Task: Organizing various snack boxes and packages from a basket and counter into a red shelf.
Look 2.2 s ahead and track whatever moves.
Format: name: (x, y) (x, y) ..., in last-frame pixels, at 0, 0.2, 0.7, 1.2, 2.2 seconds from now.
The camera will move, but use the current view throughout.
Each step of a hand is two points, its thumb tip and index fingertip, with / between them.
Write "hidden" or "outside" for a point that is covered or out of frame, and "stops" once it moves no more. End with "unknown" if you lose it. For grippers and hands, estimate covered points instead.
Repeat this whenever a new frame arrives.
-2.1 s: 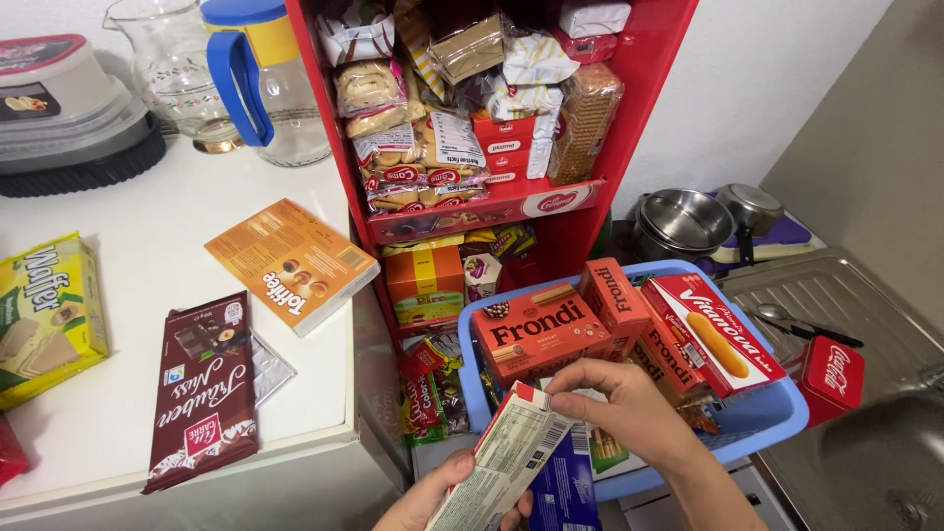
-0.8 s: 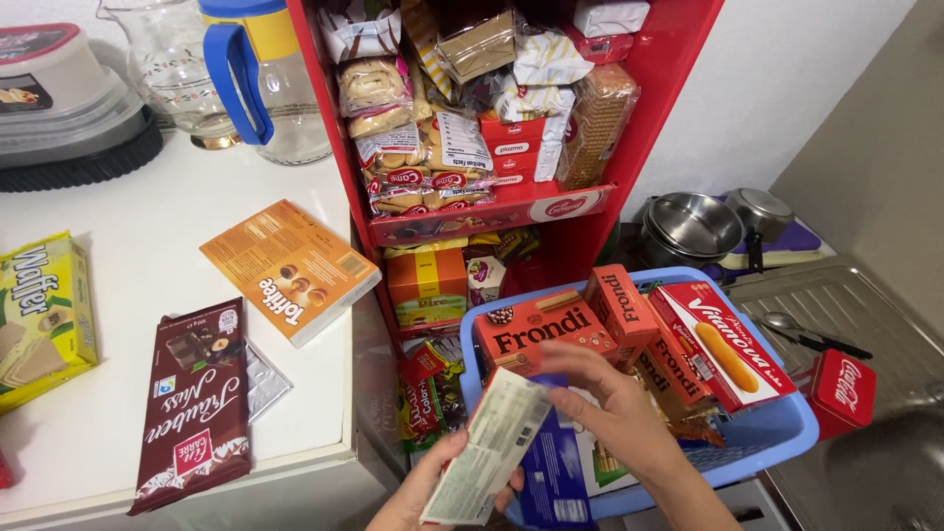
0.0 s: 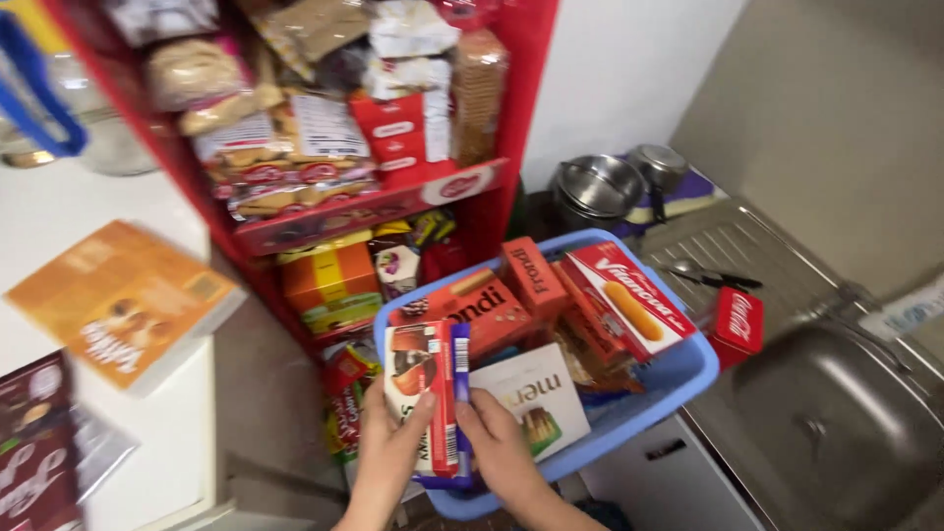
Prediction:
Nuss Knacker and purple chocolate bar bundle: (423, 401) (435, 401) (387, 443) (372, 474) (363, 493)
left hand: (430, 391)/(407, 367) (442, 394)/(410, 375) (373, 431)/(387, 422) (357, 460)/(368, 452) (346, 483)/(355, 475)
right hand: (458, 405)/(447, 408) (448, 413)/(447, 391) (538, 365)/(525, 347) (531, 380)/(524, 342) (533, 398)/(510, 348)

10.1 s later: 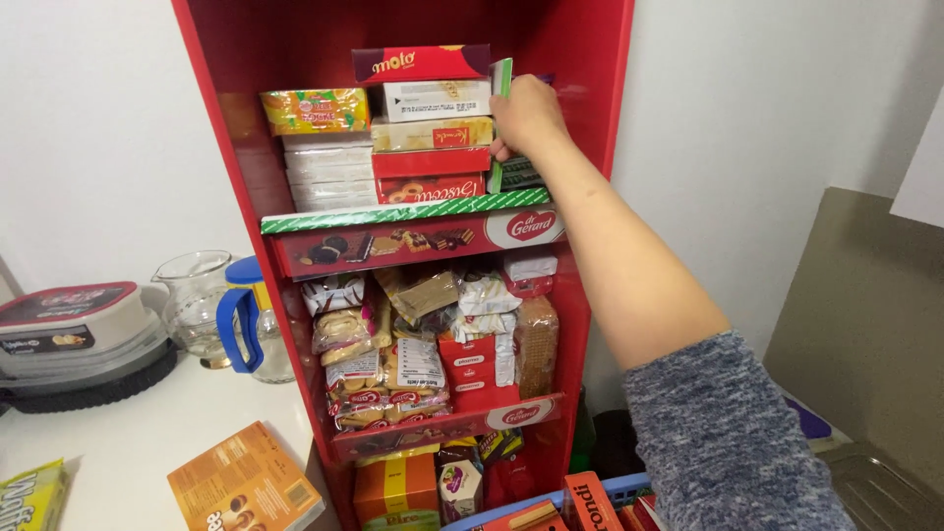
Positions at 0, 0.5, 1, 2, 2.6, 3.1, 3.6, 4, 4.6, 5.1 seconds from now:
Nuss Knacker and purple chocolate bar bundle: hidden hidden outside outside outside outside outside outside (211, 482) (173, 525)
right hand: (497, 98)/(501, 117) (510, 159)/(496, 168) (516, 164)/(516, 159) outside outside outside outside outside outside outside

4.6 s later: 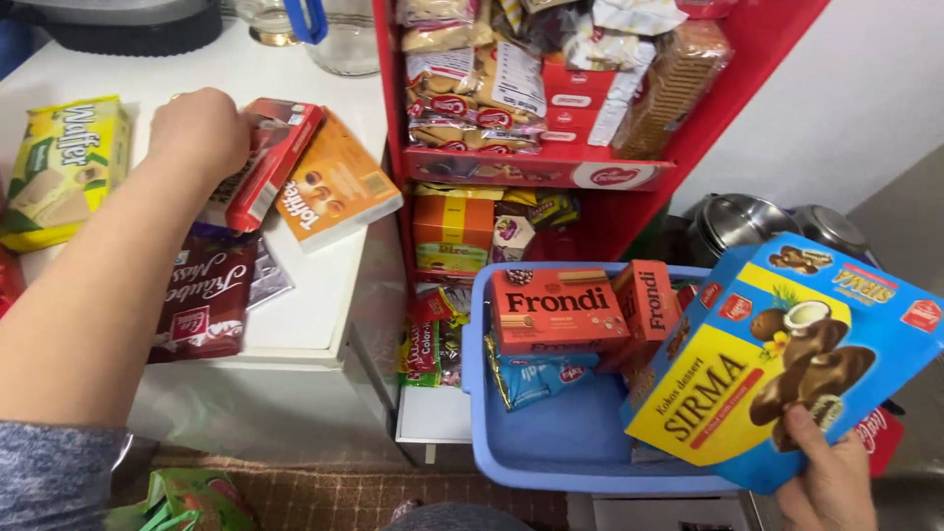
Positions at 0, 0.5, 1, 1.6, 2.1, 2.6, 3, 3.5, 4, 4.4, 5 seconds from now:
Nuss Knacker and purple chocolate bar bundle: (268, 159) (237, 171) stops
blue and yellow Sirma box: (782, 361) (608, 303) (534, 397) (539, 405) (538, 410) (533, 411) (529, 411) (521, 412) (522, 409) (520, 403) (523, 399)
left hand: (252, 117)/(224, 142) (640, 417)/(592, 294) (518, 376)/(512, 341) (502, 344)/(512, 331) (491, 336)/(508, 314) (492, 340)/(508, 325) (487, 333)/(504, 325) (479, 338)/(495, 331) (485, 338)/(499, 334) (481, 335)/(493, 329) (501, 360)/(500, 343)
right hand: (785, 399)/(793, 368) (592, 379)/(639, 372) (644, 362)/(664, 335) (628, 362)/(622, 346) (635, 355)/(616, 331) (620, 353)/(615, 333) (604, 357)/(608, 340) (598, 355)/(600, 336) (593, 360)/(595, 345) (583, 350)/(584, 344) (585, 341)/(574, 342)

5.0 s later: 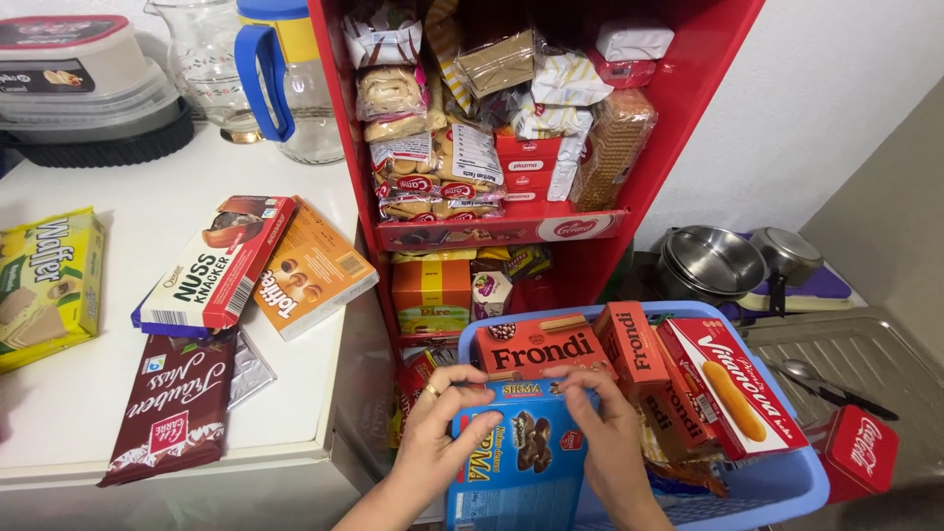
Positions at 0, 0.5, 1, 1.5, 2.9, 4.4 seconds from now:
blue and yellow Sirma box: (519, 454) (514, 463) (522, 449) (518, 428) outside outside
left hand: (492, 417)/(489, 400) (497, 421)/(485, 422) (489, 424)/(489, 405) (486, 390)/(486, 377) (377, 248)/(372, 169) outside
right hand: (572, 386)/(562, 388) (543, 413)/(544, 418) (560, 388)/(576, 376) (581, 385)/(571, 354) outside outside

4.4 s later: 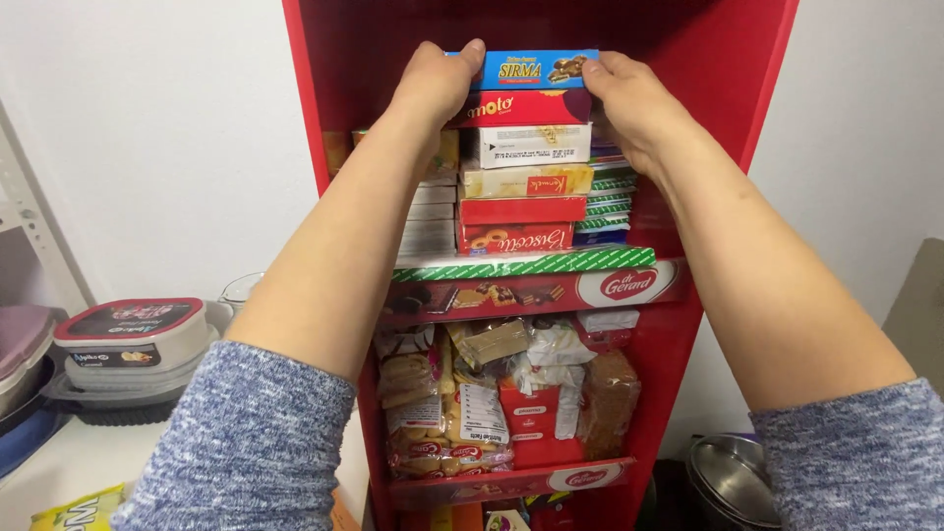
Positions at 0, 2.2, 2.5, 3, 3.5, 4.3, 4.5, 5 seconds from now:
blue and yellow Sirma box: (528, 69) hidden hidden hidden hidden hidden hidden (285, 158)
blue Waffer pack: outside outside outside outside outside outside (51, 517) (361, 430)
left hand: (478, 39)/(454, 66) (314, 183)/(298, 173) (130, 404)/(103, 370) outside outside outside outside (148, 517)/(268, 424)
right hand: (584, 58)/(572, 74) (361, 242)/(347, 184) (259, 454)/(252, 384) outside outside outside outside outside

